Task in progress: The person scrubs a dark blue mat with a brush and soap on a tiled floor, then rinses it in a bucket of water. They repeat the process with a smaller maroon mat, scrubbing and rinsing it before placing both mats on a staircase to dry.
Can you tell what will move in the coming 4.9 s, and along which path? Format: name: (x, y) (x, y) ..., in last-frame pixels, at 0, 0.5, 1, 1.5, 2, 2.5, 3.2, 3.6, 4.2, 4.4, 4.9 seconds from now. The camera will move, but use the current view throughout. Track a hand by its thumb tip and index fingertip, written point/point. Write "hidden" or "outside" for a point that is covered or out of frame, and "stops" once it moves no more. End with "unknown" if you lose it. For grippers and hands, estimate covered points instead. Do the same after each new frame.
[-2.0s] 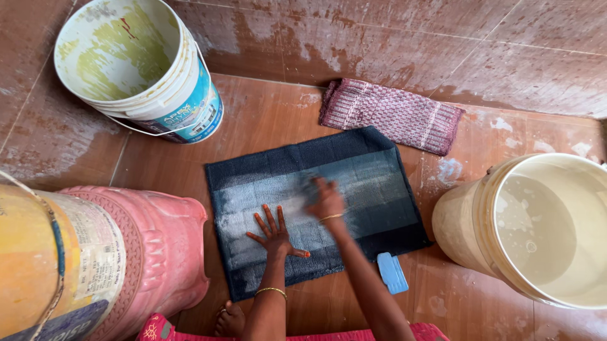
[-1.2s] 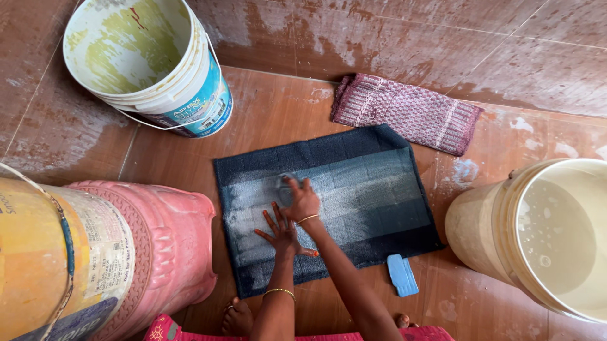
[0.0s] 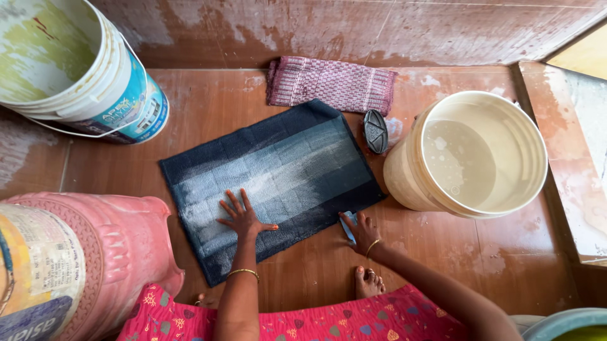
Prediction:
dark oval scrub brush: (376, 132) (376, 132) (376, 132) (376, 132) (376, 132) (376, 132) (376, 132) (374, 125) (317, 167) (319, 186) (302, 205)
blue soap bar: (349, 226) (350, 200) (336, 165) (331, 200) (347, 216) stops
left hand: (278, 227)/(241, 188) (271, 217)/(243, 192) (299, 222)/(267, 184) (301, 223)/(270, 185) (289, 230)/(272, 194) (290, 231)/(271, 194) (293, 223)/(271, 191) stops
right hand: (350, 242)/(344, 213) (355, 209)/(350, 192) (332, 173)/(330, 157) (325, 204)/(328, 189) (471, 112)/(460, 119) (452, 146)/(467, 133) (417, 120)/(404, 128) (356, 132)/(369, 113) (322, 173)/(322, 151) (316, 199)/(316, 172) (305, 211)/(304, 184)

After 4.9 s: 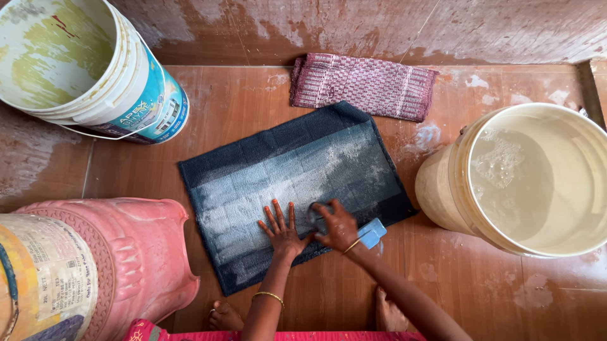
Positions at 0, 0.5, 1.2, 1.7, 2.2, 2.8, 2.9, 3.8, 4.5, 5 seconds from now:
dark oval scrub brush: (321, 219) (326, 215) (321, 204) (304, 196) (314, 157) (318, 142) (276, 164) (296, 143) (285, 140) (244, 161)
left hand: (315, 237)/(289, 203) (317, 234)/(289, 203) (317, 238)/(290, 203) (317, 236)/(289, 203) (282, 205)/(246, 173) (283, 211)/(249, 173) stops
right hand: (323, 228)/(323, 200) (326, 229)/(324, 200) (322, 221)/(320, 191) (307, 211)/(307, 180) (308, 171)/(317, 146) (309, 159)/(320, 131) (279, 181)/(278, 147) (296, 162)/(296, 133) (283, 157)/(284, 128) (249, 178)/(245, 150)

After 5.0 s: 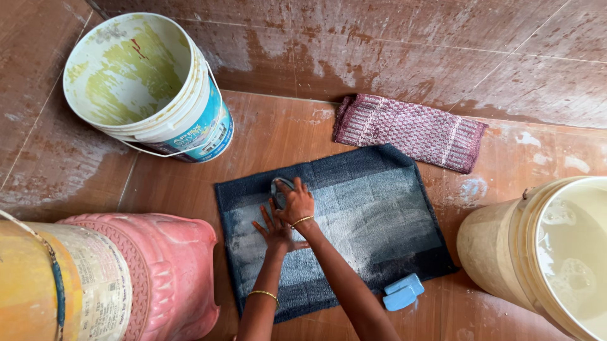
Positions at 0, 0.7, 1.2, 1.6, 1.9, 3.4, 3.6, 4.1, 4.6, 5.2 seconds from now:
dark oval scrub brush: (282, 192) (277, 195) (379, 170) (299, 183) (364, 163) (378, 187) (309, 214) (405, 214) (392, 238) (394, 273)
left hand: (313, 249)/(283, 204) (312, 246)/(283, 201) (315, 249)/(283, 202) (313, 249)/(284, 204) (315, 249)/(283, 202) (314, 248)/(283, 202) (312, 248)/(285, 202) (315, 247)/(286, 205) (316, 275)/(297, 240) (324, 309)/(303, 256)
right hand: (285, 211)/(285, 182) (278, 210)/(280, 180) (363, 185)/(381, 161) (298, 201)/(300, 172) (347, 181)/(364, 155) (368, 204)/(383, 174) (310, 232)/(315, 198) (392, 226)/(408, 198) (380, 256)/(388, 225) (386, 295)/(394, 261)

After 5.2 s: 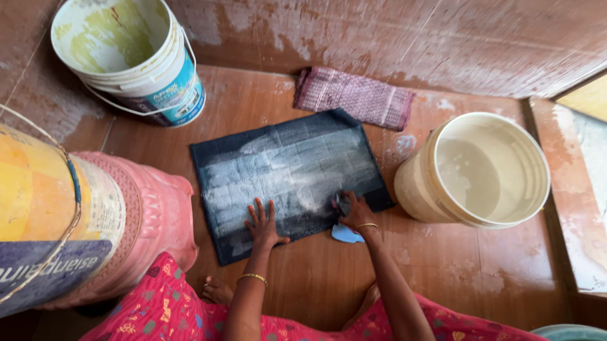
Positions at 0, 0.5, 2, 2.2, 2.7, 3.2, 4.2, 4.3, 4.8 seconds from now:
dark oval scrub brush: (343, 204) (360, 190) (364, 179) (298, 192) (363, 172) (317, 177) (363, 160) (341, 159) (346, 156)
left hand: (289, 242)/(270, 200) (286, 234)/(267, 194) (288, 235)/(267, 192) (286, 235)/(266, 192) (287, 235)/(267, 192) (288, 234)/(266, 189) (280, 214)/(263, 182) stops
right hand: (338, 222)/(343, 194) (348, 204)/(360, 180) (348, 189)/(364, 171) (296, 203)/(304, 178) (348, 182)/(363, 164) (313, 192)/(320, 168) (350, 167)/(363, 153) (333, 170)/(344, 152) (336, 168)/(345, 149)

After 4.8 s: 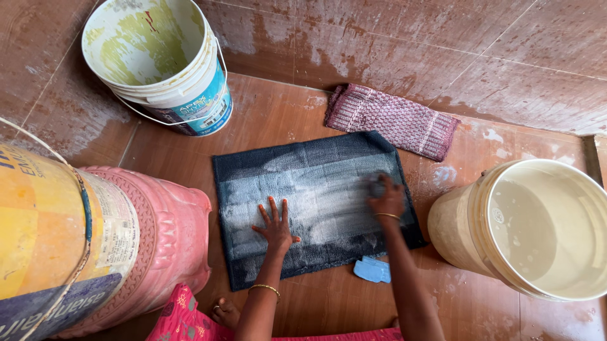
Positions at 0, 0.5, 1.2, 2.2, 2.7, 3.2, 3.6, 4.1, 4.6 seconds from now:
dark oval scrub brush: (378, 186) (307, 197) (311, 187) (373, 164) (287, 182) (298, 171) (328, 148) (272, 176) (315, 158)
right hand: (365, 197)/(378, 178) (308, 219)/(312, 189) (314, 206)/(318, 177) (359, 174)/(373, 157) (291, 193)/(292, 168) (296, 181)/(306, 159) (321, 166)/(328, 142) (279, 193)/(272, 163) (309, 175)/(318, 150)

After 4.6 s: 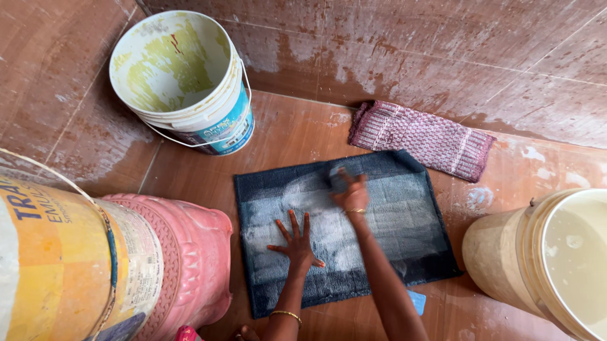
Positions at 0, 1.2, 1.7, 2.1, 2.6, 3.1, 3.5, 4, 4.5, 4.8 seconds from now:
dark oval scrub brush: (339, 180) (411, 218) (335, 260) (410, 248) (395, 251) (424, 248) (426, 214) (406, 206) (411, 234) (372, 250)
dark blue striped mat: (343, 231) (343, 231) (343, 231) (343, 231) (343, 231) (343, 231) (340, 217) (343, 207) (340, 207) (344, 210)
left hand: (324, 266)/(305, 212) (325, 268)/(304, 223) (310, 269)/(304, 235) (324, 290)/(304, 245) (323, 290)/(304, 244) (324, 287)/(306, 239) (329, 264)/(310, 218) (334, 250)/(313, 206) (324, 258)/(299, 225) (315, 266)/(291, 238)
right hand: (333, 197)/(341, 171) (396, 233)/(409, 210) (336, 278)/(338, 246) (397, 259)/(412, 235) (385, 267)/(394, 238) (406, 257)/(431, 235) (410, 228)/(432, 204) (392, 221)/(413, 195) (403, 247)/(413, 220) (366, 261)/(383, 234)

